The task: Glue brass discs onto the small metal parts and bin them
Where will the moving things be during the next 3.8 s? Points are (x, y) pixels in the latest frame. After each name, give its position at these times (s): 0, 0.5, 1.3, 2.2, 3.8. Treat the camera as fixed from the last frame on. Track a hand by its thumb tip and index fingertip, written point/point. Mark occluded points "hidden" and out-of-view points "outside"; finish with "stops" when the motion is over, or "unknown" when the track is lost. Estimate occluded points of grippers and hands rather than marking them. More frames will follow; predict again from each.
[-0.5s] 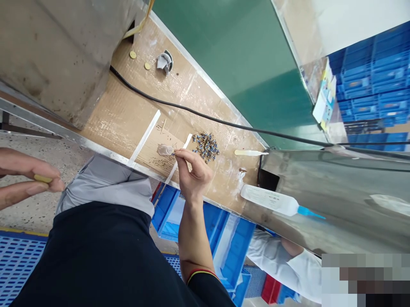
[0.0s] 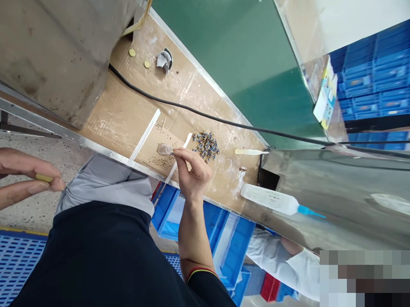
brass disc: hidden (94, 177) (149, 173) (151, 176) (152, 179)
small metal part: (172, 152) (175, 150) (162, 174) (158, 178) (157, 183)
right hand: (178, 154)/(173, 154) (181, 152)/(176, 150) (169, 177)/(167, 178) (162, 182)/(163, 181) (165, 184)/(166, 179)

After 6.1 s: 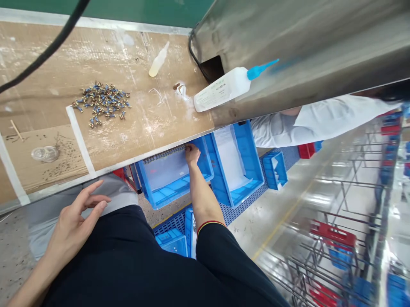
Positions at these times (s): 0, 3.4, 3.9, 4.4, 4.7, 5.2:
brass disc: hidden hidden hidden outside outside (4, 220)
small metal part: hidden (35, 169) (37, 169) (34, 167) (34, 166) (14, 204)
right hand: (183, 144)/(188, 143) (43, 169)/(35, 172) (44, 166)/(38, 169) (42, 164)/(34, 167) (42, 164)/(32, 167) (30, 198)/(5, 207)

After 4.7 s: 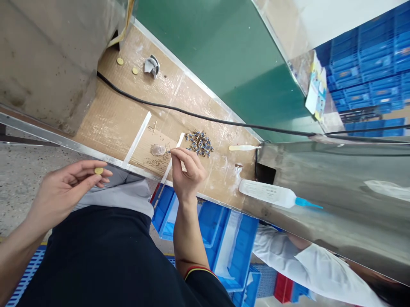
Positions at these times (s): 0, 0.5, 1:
brass disc: (99, 171) (140, 171) (145, 175)
small metal part: (168, 151) (164, 170) (151, 175)
left hand: (106, 172)/(105, 165) (148, 175)/(148, 166) (148, 178)/(153, 170)
right hand: (174, 154)/(168, 151) (170, 172)/(168, 171) (157, 179)/(153, 177)

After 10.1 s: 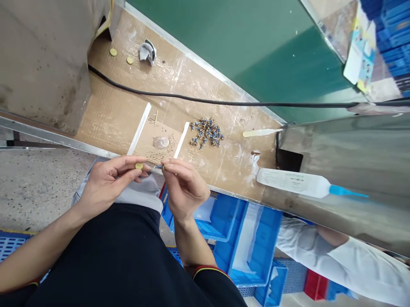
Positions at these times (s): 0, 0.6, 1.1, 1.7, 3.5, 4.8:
small metal part: (159, 165) (146, 169) (144, 172) (148, 173) hidden hidden
left hand: (145, 170)/(147, 160) (147, 172)/(147, 165) (142, 171)/(148, 166) (142, 174)/(150, 168) (193, 198)/(184, 173) (172, 199)/(163, 182)
right hand: (164, 169)/(162, 167) (152, 173)/(149, 171) (150, 175)/(147, 172) (153, 181)/(153, 180) (193, 191)/(191, 187) (223, 192)/(226, 194)

